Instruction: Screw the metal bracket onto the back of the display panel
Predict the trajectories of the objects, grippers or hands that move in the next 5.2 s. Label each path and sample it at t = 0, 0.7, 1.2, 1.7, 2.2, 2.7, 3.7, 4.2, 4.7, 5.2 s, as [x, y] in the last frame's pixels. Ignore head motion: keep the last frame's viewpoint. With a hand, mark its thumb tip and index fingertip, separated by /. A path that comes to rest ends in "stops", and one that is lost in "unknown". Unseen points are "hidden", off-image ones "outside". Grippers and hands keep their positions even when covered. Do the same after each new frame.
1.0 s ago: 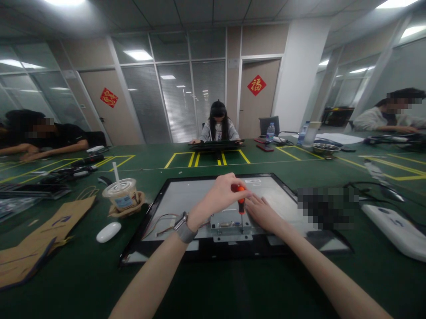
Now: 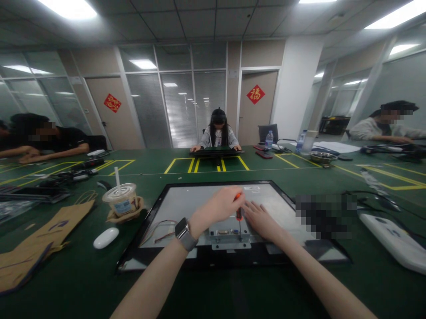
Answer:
left hand: [245, 196]/[241, 205] [246, 198]/[257, 199] [245, 197]/[242, 202] [245, 196]/[237, 204] [250, 198]/[248, 200] [241, 196]/[235, 203] [245, 195]/[243, 199] [245, 199]/[256, 198] [251, 202]/[258, 199] [249, 198]/[258, 195]

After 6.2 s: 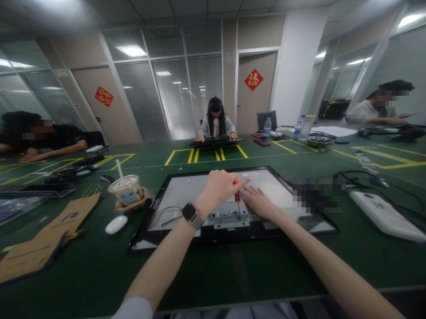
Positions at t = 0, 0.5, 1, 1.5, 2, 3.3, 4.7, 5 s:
left hand: [243, 179]/[232, 187] [246, 180]/[251, 178] [240, 179]/[238, 187] [245, 179]/[229, 187] [238, 180]/[240, 181] [245, 179]/[254, 177] [247, 182]/[258, 179] [252, 188]/[256, 186]

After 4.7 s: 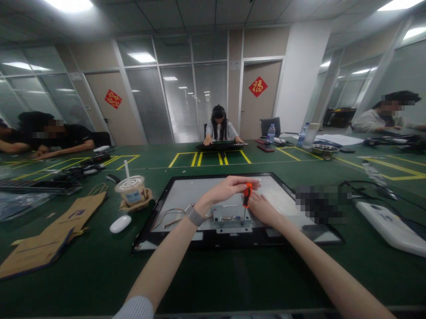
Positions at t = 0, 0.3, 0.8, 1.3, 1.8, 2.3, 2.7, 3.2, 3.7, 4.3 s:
left hand: [252, 187]/[263, 185] [256, 194]/[260, 192] [251, 188]/[262, 183] [247, 187]/[259, 182] [250, 189]/[249, 189] [247, 186]/[235, 193] [242, 184]/[242, 190] [253, 185]/[236, 193] [251, 188]/[237, 195] [243, 186]/[240, 195]

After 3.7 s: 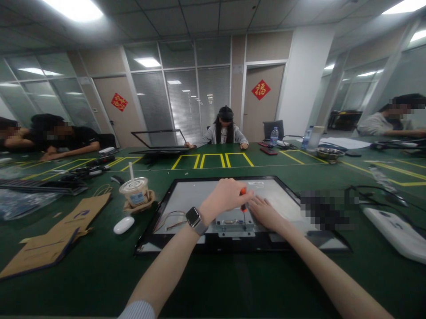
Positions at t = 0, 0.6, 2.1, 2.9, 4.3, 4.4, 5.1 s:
left hand: [254, 192]/[240, 198] [245, 190]/[243, 198] [248, 187]/[242, 191] [244, 186]/[238, 190] [247, 189]/[245, 194] [250, 191]/[249, 194] [256, 192]/[248, 197]

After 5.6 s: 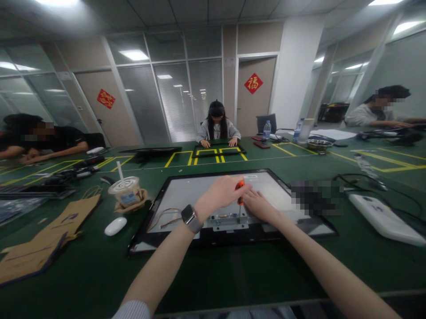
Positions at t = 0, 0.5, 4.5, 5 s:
left hand: [248, 185]/[241, 192] [245, 182]/[246, 192] [252, 191]/[257, 185] [247, 187]/[256, 182]

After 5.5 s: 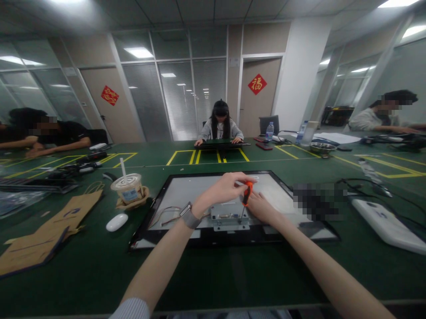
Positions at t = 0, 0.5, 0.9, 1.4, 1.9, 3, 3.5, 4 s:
left hand: [250, 187]/[261, 184] [252, 188]/[259, 184] [249, 184]/[257, 181] [252, 187]/[258, 185] [251, 186]/[255, 184] [254, 190]/[254, 187] [255, 189]/[242, 189] [248, 191]/[250, 189]

